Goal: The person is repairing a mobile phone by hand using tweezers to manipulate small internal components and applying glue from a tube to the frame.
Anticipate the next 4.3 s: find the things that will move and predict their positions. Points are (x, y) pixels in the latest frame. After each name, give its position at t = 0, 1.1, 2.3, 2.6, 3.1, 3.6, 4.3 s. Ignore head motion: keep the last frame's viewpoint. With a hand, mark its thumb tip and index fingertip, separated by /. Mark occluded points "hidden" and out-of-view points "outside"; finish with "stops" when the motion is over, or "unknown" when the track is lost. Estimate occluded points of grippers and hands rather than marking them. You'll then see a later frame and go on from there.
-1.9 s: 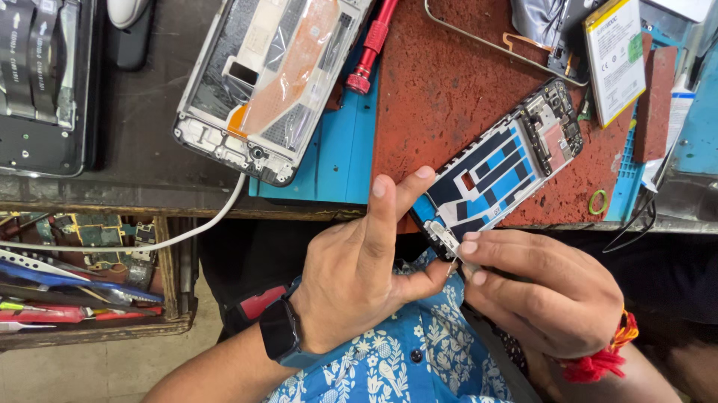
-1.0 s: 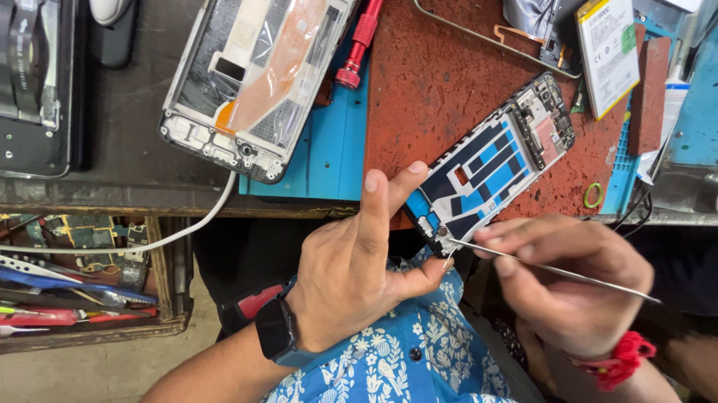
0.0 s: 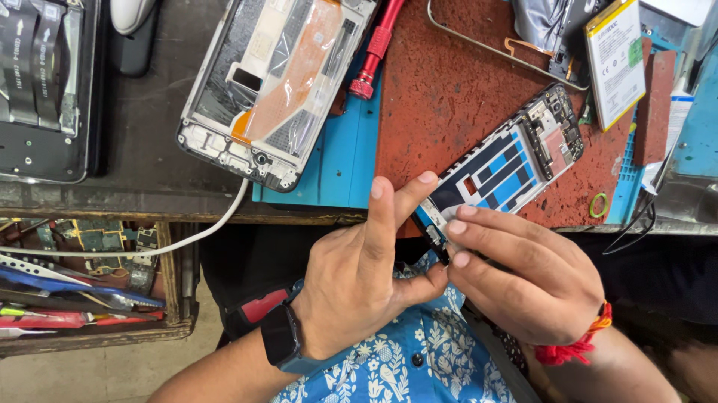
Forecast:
phone chassis with blue and black adhesive strips: (499, 172) (503, 172) (517, 173) (512, 174) stops
metal tweezers: hidden (597, 291) (518, 295) (511, 296) (490, 300) stops
left hand: (445, 264)/(377, 172) (451, 272)/(447, 195) (436, 262)/(441, 225) (442, 266)/(434, 225) stops
right hand: (445, 255)/(462, 251) (581, 297)/(560, 278) (493, 279)/(532, 298) (475, 280)/(516, 294) (456, 299)/(482, 302) (451, 303)/(478, 299) (452, 301)/(479, 296)

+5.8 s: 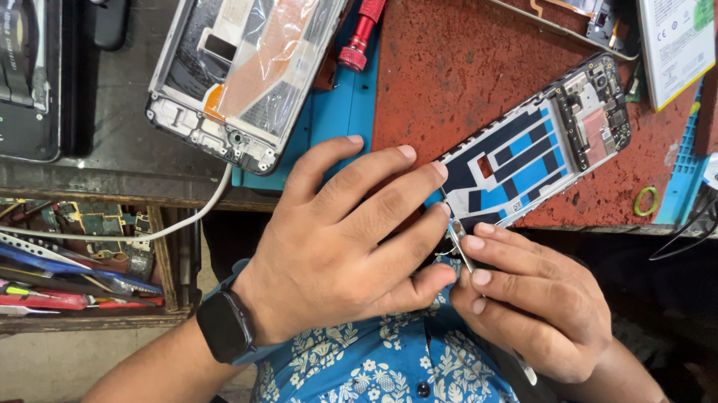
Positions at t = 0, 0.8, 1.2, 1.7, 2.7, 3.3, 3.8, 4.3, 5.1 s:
metal tweezers: (486, 300) (484, 291) (487, 291) (487, 287) (490, 289) (494, 290) (496, 291) (569, 282) outside
small blue protective film: (433, 199) (433, 199) (433, 199) (430, 184) (425, 181) (426, 163) (423, 152) (622, 195) outside
left hand: (451, 268)/(436, 214) (451, 239)/(442, 212) (449, 235)/(440, 215) (432, 202)/(425, 193) (410, 183)/(404, 166) (414, 160)/(402, 149) (405, 134)/(392, 126) (466, 187)/(467, 171) (586, 386)/(658, 383)
right hand: (443, 283)/(480, 291) (441, 274)/(475, 286) (443, 275)/(478, 286) (446, 270)/(474, 283) (450, 266)/(479, 281) (453, 268)/(483, 281) (453, 273)/(484, 283) (536, 279)/(590, 300) outside

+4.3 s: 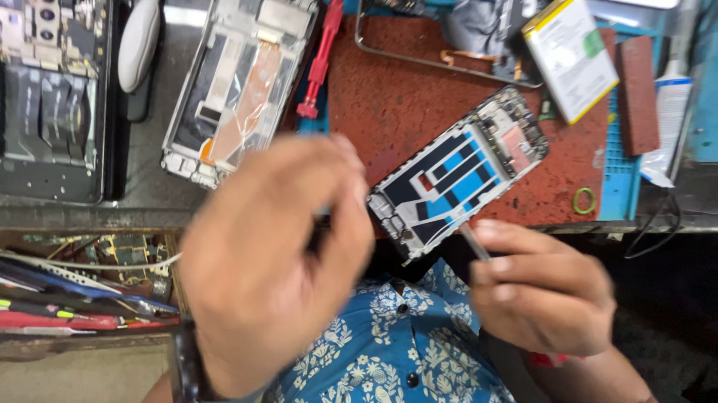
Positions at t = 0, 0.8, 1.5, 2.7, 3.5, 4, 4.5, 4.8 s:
metal tweezers: (489, 263) (687, 229) outside hidden hidden hidden hidden hidden
small blue protective film: (517, 190) outside hidden (668, 94) outside hidden hidden hidden
left hand: (358, 186)/(348, 175) (502, 343)/(531, 322) (447, 249)/(430, 143) (390, 290)/(392, 271) (371, 306)/(369, 291) (367, 301)/(367, 285) (380, 306)/(382, 293) (387, 308)/(389, 294)
right hand: (467, 265)/(504, 275) (694, 261)/(717, 248) outside (659, 104)/(676, 90) (427, 11)/outside (491, 46)/outside (562, 84)/(594, 5) (562, 102)/(609, 3)

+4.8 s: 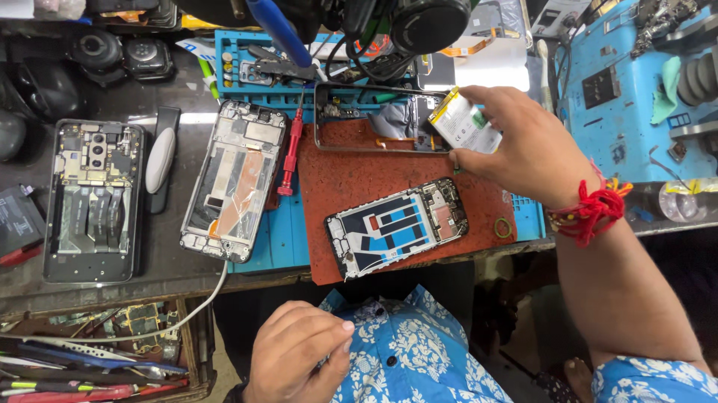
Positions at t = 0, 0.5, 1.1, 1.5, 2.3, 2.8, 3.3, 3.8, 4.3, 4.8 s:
white battery with yellow edges: (468, 125) (536, 114) (515, 126) stops
small green circuit board: (457, 167) (457, 167) (457, 167) (478, 164) (360, 329) (326, 287) (336, 260) (333, 256) stops
left hand: (350, 342)/(347, 328) (324, 308)/(319, 296) (324, 314)/(320, 302) (336, 319)/(329, 307) (345, 353)/(330, 321) (317, 292)/(309, 273) (328, 262)/(321, 240) (327, 257)/(324, 237) (323, 270)/(313, 247) (336, 299)/(334, 275)
right hand: (457, 160)/(467, 93) (525, 144)/(553, 77) (464, 178)/(469, 132) (487, 174)/(494, 162) (378, 358)/(375, 348) (356, 317)/(349, 313) (364, 288)/(364, 262) (349, 245)/(334, 228) (339, 242)/(330, 229) (336, 248)/(323, 234)

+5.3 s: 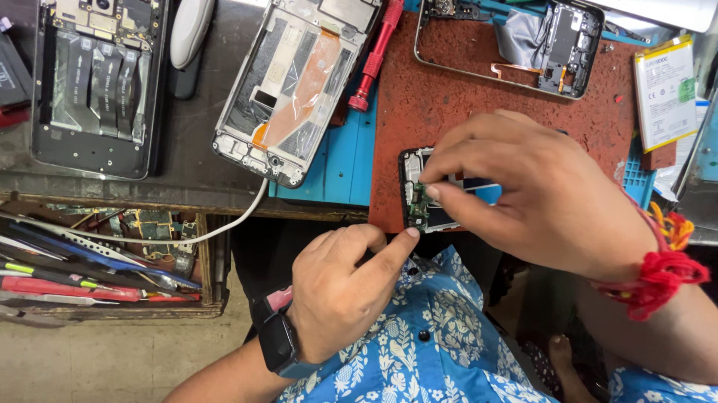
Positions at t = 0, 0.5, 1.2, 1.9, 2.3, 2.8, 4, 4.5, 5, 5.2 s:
phone chassis with blue and black adhesive strips: (480, 187) (482, 182) (487, 178) (489, 190) (520, 199) (653, 210) (493, 333) (494, 320) (496, 328) (497, 328)
small green circuit board: (417, 205) (419, 216) (417, 208) (420, 213) (442, 217) (574, 208) (467, 310) (467, 285) (483, 295) (481, 293)
left hand: (397, 257)/(415, 232) (432, 251)/(419, 183) (428, 248)/(410, 175) (407, 252)/(388, 214) (410, 251)/(375, 177) (443, 271)/(436, 207) (474, 324)/(482, 252) (445, 306)/(474, 269) (464, 311)/(482, 291) (466, 311)/(485, 287)
right hand: (439, 196)/(434, 179) (469, 212)/(461, 194) (450, 240)/(426, 216) (478, 245)/(494, 160) (508, 245)/(528, 157) (615, 261)/(684, 174) (487, 316)/(477, 302) (493, 283)/(489, 274) (503, 295)/(500, 280) (502, 295)/(498, 281)

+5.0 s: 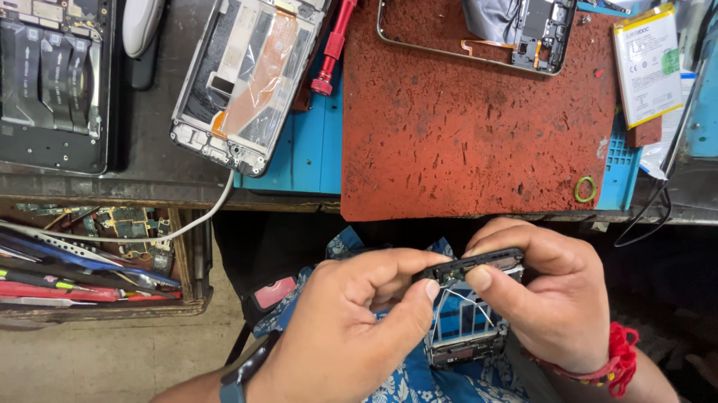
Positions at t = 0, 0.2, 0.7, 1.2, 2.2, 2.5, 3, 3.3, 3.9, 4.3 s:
phone chassis with blue and black adhesive strips: (467, 310) (467, 310) (473, 314) (457, 241) (490, 171) (497, 155) (504, 155) (507, 156) (499, 158) (490, 161)
small green circuit board: (451, 276) (449, 275) (457, 285) (400, 210) (428, 203) (424, 182) hidden hidden hidden hidden
left hand: (431, 294)/(451, 272) (433, 294)/(454, 268) (438, 296)/(452, 276) (381, 234)/(390, 224) (419, 243)/(426, 193) (440, 240)/(450, 176) (449, 233)/(474, 178) (457, 242)/(479, 182) (463, 240)/(467, 199) (454, 236)/(463, 210)
right hand: (476, 275)/(472, 261) (475, 276)/(471, 261) (473, 281)/(471, 272) (442, 323)/(512, 192) (506, 220)/(505, 127) (523, 210)/(548, 179) (536, 212)/(559, 183) (550, 214)/(569, 192) (518, 219)/(533, 191) (520, 225)/(537, 195)

